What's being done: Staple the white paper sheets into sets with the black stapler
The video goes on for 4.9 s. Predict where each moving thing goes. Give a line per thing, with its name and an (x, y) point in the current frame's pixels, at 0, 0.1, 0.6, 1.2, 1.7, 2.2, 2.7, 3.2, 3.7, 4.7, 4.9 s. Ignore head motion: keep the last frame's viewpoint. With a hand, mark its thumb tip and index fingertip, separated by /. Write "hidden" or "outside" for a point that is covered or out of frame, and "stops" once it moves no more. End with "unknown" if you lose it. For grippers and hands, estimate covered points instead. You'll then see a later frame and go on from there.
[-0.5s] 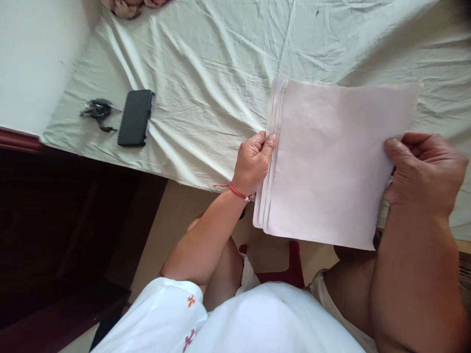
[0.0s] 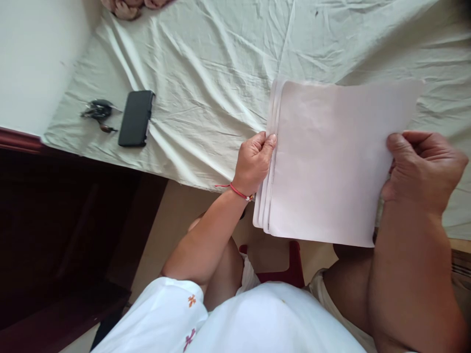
stack of white paper sheets: (331, 163) (333, 162) (325, 160) (291, 114) (343, 80) (329, 76) (318, 86) (329, 104) (333, 143) (338, 181) (346, 191)
right hand: (388, 139)/(397, 133) (388, 139)/(398, 133) (378, 138)/(388, 131) (398, 143)/(367, 141) (363, 151)/(383, 145) (419, 165)/(462, 132) (386, 168)/(433, 138) (370, 167)/(415, 138) (361, 160)/(376, 147) (376, 174)/(370, 170) (375, 176)/(371, 179)

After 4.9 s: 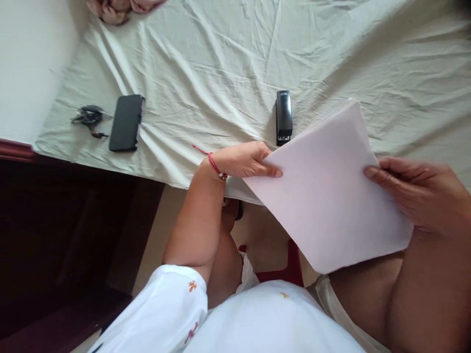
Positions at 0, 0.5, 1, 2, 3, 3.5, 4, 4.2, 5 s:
stack of white paper sheets: (335, 188) (347, 199) (345, 197) (351, 197) hidden hidden (400, 123) (347, 136) (321, 159)
left hand: (284, 177)/(278, 182) (278, 148)/(278, 150) (274, 139)/(276, 140) (284, 135)/(298, 125) (291, 133)/(297, 110) (313, 202)/(321, 174) (309, 215)/(315, 197) (260, 144)/(283, 164) (267, 119)/(273, 122)
right hand: (362, 172)/(360, 175) (378, 174)/(376, 175) (374, 177)/(374, 176) (381, 177)/(382, 177) unknown

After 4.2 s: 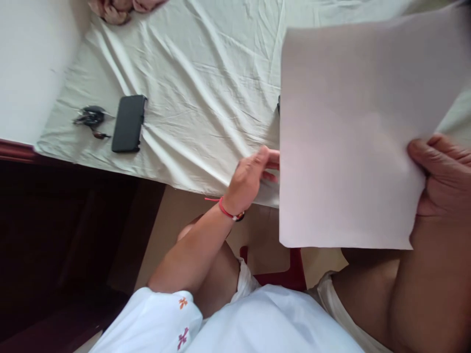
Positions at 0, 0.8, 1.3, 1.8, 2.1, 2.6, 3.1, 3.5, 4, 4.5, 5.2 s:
stack of white paper sheets: (353, 137) (327, 161) (323, 167) (330, 166) (328, 166) (325, 170) (328, 167) (326, 167) (325, 168) (322, 172) (282, 114)
left hand: (267, 146)/(289, 165) (273, 120)/(279, 123) (280, 130)/(273, 127) (263, 119)/(268, 129) (274, 123)/(280, 126) (268, 126)/(278, 126) (267, 125)/(279, 127) (274, 129)/(281, 130) (275, 125)/(283, 128) (284, 129)/(287, 129) (213, 111)/(216, 102)
right hand: (403, 145)/(411, 145) (369, 150)/(378, 147) (364, 148)/(372, 138) (372, 143)/(384, 123) (368, 143)/(379, 125) (370, 140)/(384, 137) (373, 139)/(381, 130) (378, 137)/(387, 131) (378, 135)/(386, 132) (372, 137)/(378, 133) (378, 142)/(362, 135)

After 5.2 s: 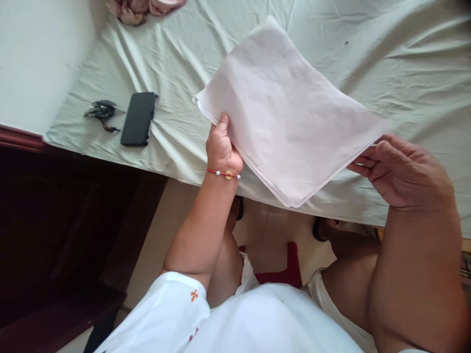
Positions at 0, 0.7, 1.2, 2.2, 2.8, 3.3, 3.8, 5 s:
stack of white paper sheets: (287, 116) (347, 80) (323, 101) (308, 132) (323, 114) (330, 167) (351, 196) (353, 197)
left hand: (222, 110)/(225, 102) (250, 115)/(235, 103) (248, 142)/(239, 120) (254, 157)/(247, 144) (254, 135)/(257, 140) (276, 165)/(267, 179) (299, 179)/(282, 185) (290, 132)/(292, 133)
right hand: (375, 144)/(360, 138) (382, 151)/(408, 133) (354, 172)/(380, 159) (348, 171)/(364, 158) (354, 163)/(360, 150) unknown

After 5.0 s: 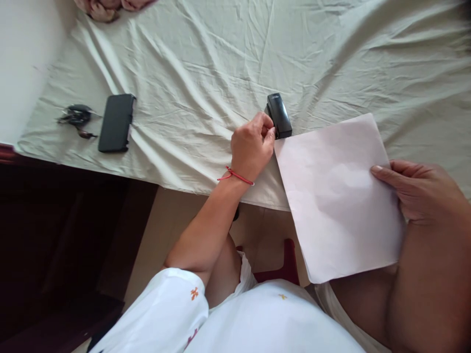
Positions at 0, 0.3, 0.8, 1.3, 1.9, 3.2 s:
stack of white paper sheets: (342, 194) (343, 194) (338, 198) (338, 197) (339, 206) (341, 201)
left hand: (274, 131)/(276, 131) (285, 133)/(293, 123) (286, 137)/(295, 130) (279, 141)/(275, 146) (274, 141)/(274, 151) (283, 134)/(297, 133)

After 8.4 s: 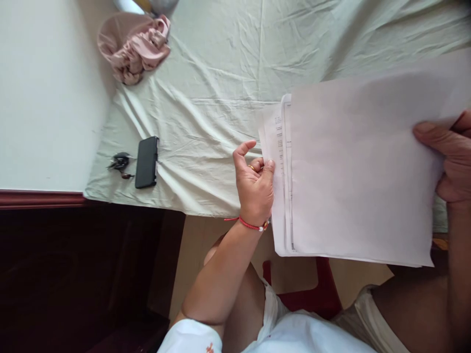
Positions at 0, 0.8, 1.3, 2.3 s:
stack of white paper sheets: (357, 169) (353, 169) (351, 178) (345, 172)
left hand: (278, 159)/(257, 145) (275, 149)/(278, 157) (284, 153)/(269, 163) (279, 151)/(275, 158)
right hand: (407, 127)/(418, 110) (395, 131)/(409, 111) (394, 133)/(403, 122) (392, 121)/(399, 128)

